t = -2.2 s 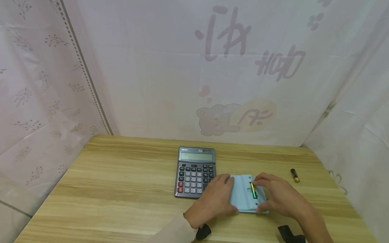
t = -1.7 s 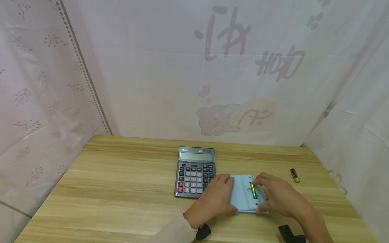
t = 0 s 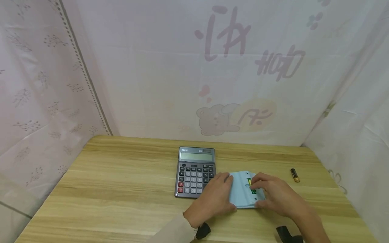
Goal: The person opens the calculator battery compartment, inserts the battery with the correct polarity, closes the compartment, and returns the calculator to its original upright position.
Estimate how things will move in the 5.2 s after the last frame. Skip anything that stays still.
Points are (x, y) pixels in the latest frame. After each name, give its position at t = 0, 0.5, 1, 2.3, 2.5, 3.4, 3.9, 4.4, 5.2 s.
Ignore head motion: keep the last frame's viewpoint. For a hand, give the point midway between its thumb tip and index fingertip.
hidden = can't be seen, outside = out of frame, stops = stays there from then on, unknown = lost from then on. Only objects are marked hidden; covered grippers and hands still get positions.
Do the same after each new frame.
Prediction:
light blue battery cover: hidden hidden (276, 186) (276, 187) (274, 187) (264, 189) (260, 190) (259, 189) (255, 188)
right hand: (257, 199) (263, 195) (278, 185) (279, 186) (277, 186) (269, 189) (262, 190) (261, 190) (259, 190)

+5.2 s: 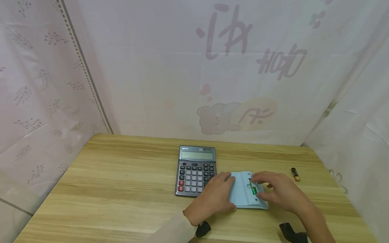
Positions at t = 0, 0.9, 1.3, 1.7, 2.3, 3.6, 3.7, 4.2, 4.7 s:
right hand: (259, 189) (258, 190) (258, 190) (258, 191) (258, 191) (259, 188) (260, 184) (264, 177) (264, 177)

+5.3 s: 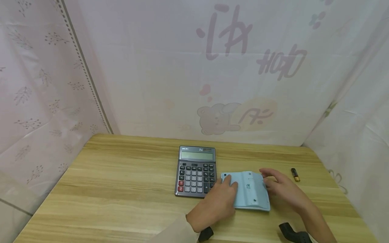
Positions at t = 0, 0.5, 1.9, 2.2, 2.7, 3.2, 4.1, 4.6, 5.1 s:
light blue calculator: (246, 191) (250, 189) (258, 182) (257, 179) (253, 180) (251, 182) (250, 187) (249, 187) (249, 184)
left hand: (240, 195) (244, 195) (252, 191) (253, 192) (253, 184) (245, 176) (240, 183) (239, 186) (240, 187)
right hand: (268, 174) (270, 174) (278, 167) (280, 163) (272, 173) (271, 178) stops

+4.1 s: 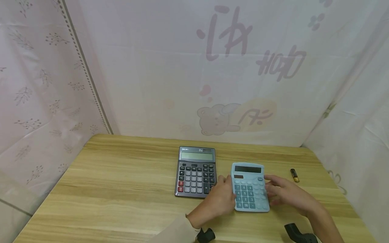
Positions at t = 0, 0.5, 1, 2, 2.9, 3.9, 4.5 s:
light blue calculator: (250, 188) (249, 187) (249, 185) (249, 183) (248, 183) (247, 178) (248, 178)
right hand: (271, 181) (270, 182) (270, 180) (269, 178) (271, 179) (263, 176) (264, 177)

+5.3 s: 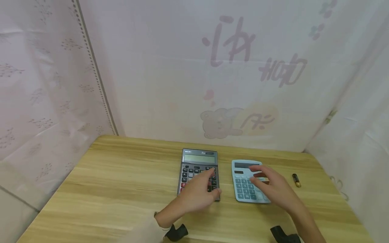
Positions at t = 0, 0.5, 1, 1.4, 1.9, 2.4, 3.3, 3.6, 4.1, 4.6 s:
left hand: (225, 179) (191, 177) (189, 186) (187, 186) (187, 186) (187, 185) (187, 186) (187, 187) (187, 191) (186, 194)
right hand: (254, 173) (232, 159) (226, 153) stops

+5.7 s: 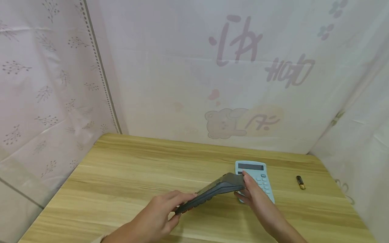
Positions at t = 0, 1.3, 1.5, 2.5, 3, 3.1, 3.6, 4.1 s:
dark gray calculator: (213, 191) (205, 208) (205, 208) (208, 206) stops
left hand: (196, 205) (186, 212) (186, 213) (192, 213) (192, 211) (192, 211) (192, 210) (202, 200)
right hand: (249, 172) (237, 200) (237, 202) (240, 204) (238, 204) (238, 204) (239, 203) (232, 198)

